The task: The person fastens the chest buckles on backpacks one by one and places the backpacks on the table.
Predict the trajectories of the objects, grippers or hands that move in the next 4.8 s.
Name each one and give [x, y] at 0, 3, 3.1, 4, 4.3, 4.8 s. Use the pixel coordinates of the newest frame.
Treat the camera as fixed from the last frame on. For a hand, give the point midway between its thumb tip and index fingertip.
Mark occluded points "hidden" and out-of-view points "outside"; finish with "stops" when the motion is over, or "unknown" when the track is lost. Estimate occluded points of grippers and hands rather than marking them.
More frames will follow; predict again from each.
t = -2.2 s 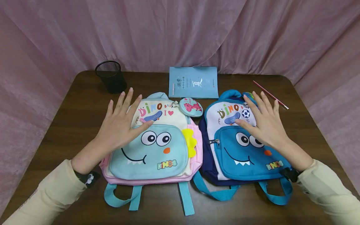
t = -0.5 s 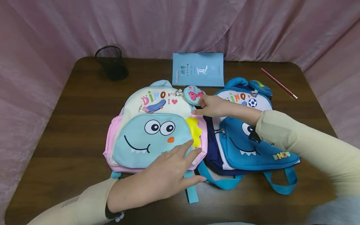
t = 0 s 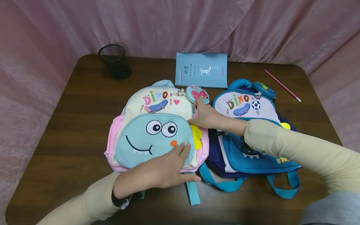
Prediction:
pink dinosaur backpack: [158, 130] [130, 102] [136, 102] [156, 128] stops
right hand: [189, 114] [211, 120] [211, 125] [195, 139] [197, 132] [194, 136]

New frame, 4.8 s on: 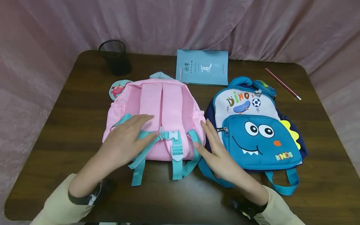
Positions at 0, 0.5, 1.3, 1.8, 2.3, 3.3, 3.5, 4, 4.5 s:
left hand: [154, 124] [164, 133] [161, 129] [157, 127] [161, 114] [162, 127] [161, 128] [156, 129] [155, 132]
right hand: [195, 131] [170, 131] [168, 134] [160, 138] [162, 138] [173, 128] [172, 124] [171, 125] [169, 127]

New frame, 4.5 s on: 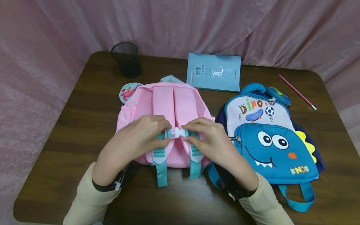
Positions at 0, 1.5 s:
left hand: [167, 139] [236, 166]
right hand: [181, 134] [230, 144]

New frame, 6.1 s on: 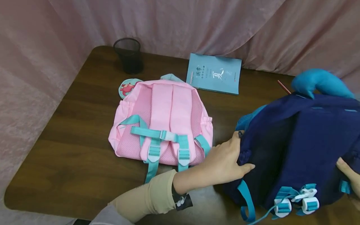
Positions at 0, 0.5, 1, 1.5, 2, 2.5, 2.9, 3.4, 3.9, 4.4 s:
navy blue dinosaur backpack: [301, 152] [268, 142] [264, 133] stops
left hand: [245, 146] [233, 138] [251, 144] [272, 152] [265, 149] [267, 148] [266, 148] [266, 145] [266, 144] [267, 139]

